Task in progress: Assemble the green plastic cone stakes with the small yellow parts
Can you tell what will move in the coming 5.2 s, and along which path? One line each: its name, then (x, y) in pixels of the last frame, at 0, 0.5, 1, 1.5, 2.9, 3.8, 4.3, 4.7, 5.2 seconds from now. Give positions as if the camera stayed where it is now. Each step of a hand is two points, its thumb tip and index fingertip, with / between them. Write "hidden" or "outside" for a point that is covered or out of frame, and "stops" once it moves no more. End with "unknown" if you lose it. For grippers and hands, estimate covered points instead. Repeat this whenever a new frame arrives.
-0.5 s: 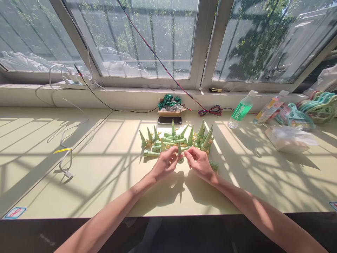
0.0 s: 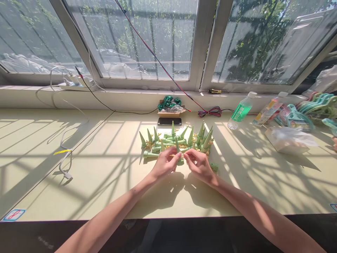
green plastic cone stake with small yellow fitting: (179, 155) (181, 153) (180, 153) (178, 155) (186, 152) (185, 156) (183, 157) (181, 155) (186, 151)
left hand: (183, 153)/(179, 157) (182, 157)/(183, 155) (183, 157)/(182, 156) (181, 151)/(178, 146) (183, 159)/(184, 152) (181, 157)/(182, 149) (182, 158)/(181, 155) (183, 153)/(175, 167) (183, 160)/(184, 150)
right hand: (184, 155)/(184, 160) (185, 153)/(185, 159) (184, 154)/(185, 160) (183, 155)/(184, 162) (191, 149)/(190, 154) (191, 148)/(190, 154) (188, 150)/(188, 158) (185, 154)/(185, 159) (191, 147)/(191, 154)

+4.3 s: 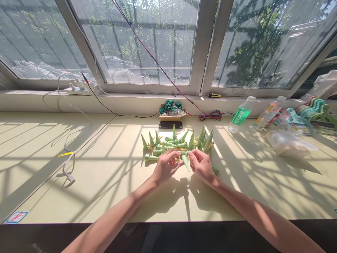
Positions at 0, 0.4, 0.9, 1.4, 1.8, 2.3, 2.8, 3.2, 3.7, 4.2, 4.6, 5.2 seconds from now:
left hand: (183, 161)/(182, 158) (184, 155)/(176, 170) (184, 162)/(186, 152) (187, 163)/(182, 165) (186, 157)/(178, 168) (185, 163)/(187, 151) (186, 163)/(180, 162) (186, 159)/(178, 169) (182, 160)/(184, 155) (183, 162)/(184, 161) (189, 161)/(183, 169) (184, 156)/(181, 155)

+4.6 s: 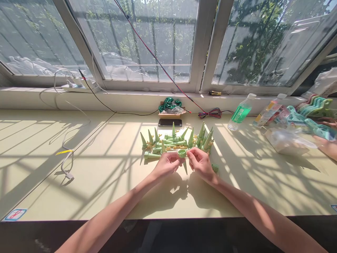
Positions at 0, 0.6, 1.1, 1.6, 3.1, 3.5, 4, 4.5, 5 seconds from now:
green plastic cone stake with small yellow fitting: (183, 157) (186, 157) (190, 160) (183, 156) (185, 159) (184, 158) (187, 157) (186, 160) (183, 156)
left hand: (188, 159)/(182, 166) (184, 154)/(180, 153) (186, 161)/(184, 150) (186, 161)/(181, 161) (183, 162)/(184, 163) (188, 161)/(183, 166) (184, 157)/(184, 156) (184, 160)/(183, 156) (186, 158)/(178, 166)

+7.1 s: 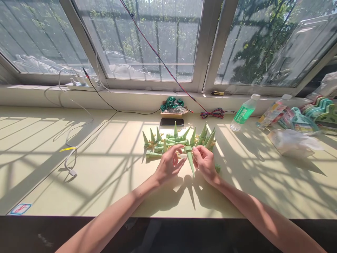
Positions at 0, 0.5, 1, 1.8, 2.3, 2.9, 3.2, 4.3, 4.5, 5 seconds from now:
left hand: (186, 159)/(185, 149) (187, 161)/(182, 159) (188, 154)/(179, 168) (185, 162)/(186, 158) (189, 156)/(183, 167) (186, 159)/(187, 151) (186, 161)/(187, 153) (184, 161)/(188, 150) (185, 162)/(187, 156) (190, 157)/(184, 168)
right hand: (194, 148)/(195, 157) (190, 151)/(192, 159) (188, 154)/(189, 160) (191, 150)/(193, 158) (190, 152)/(191, 159) (194, 148)/(196, 157) (190, 150)/(193, 159) (192, 148)/(194, 158) (190, 150)/(193, 159) (190, 152)/(191, 159)

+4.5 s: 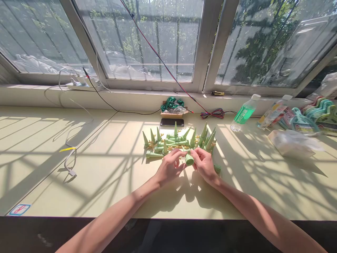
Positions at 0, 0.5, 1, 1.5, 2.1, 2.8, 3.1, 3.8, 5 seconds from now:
green plastic cone stake with small yellow fitting: (189, 158) (187, 159) (185, 162) (188, 157) (185, 156) (191, 150) (196, 149) (200, 148) (199, 158)
left hand: (185, 163)/(188, 156) (190, 157)/(184, 168) (186, 152)/(183, 166) (187, 161)/(187, 154) (188, 156)/(182, 165) (194, 151)/(192, 158) (200, 150)/(197, 157) (195, 157)/(198, 145) (199, 160)/(201, 154)
right hand: (191, 151)/(193, 160) (190, 153)/(191, 159) (189, 156)/(188, 159) (192, 151)/(193, 159) (189, 155)/(190, 160) (196, 151)/(197, 156) (203, 151)/(202, 155) (206, 146)/(207, 154) (204, 153)/(202, 155)

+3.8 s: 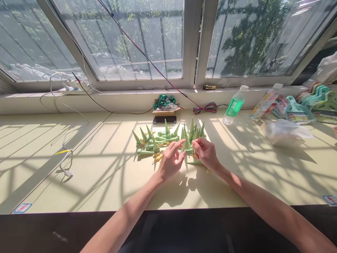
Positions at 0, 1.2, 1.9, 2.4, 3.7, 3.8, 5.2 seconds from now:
green plastic cone stake with small yellow fitting: (187, 144) (187, 153) (185, 150) (181, 147) (174, 145) (174, 148) (178, 147)
left hand: (184, 153)/(186, 141) (187, 155)/(189, 150) (188, 153)/(186, 159) (185, 144)/(178, 155) (170, 146)/(171, 136) (170, 148)/(172, 139) (177, 152)/(174, 156)
right hand: (193, 142)/(195, 149) (192, 149)/(191, 150) (191, 149)/(190, 152) (184, 139)/(185, 146) (174, 133)/(181, 142) (175, 136)/(180, 146) (181, 149)/(184, 154)

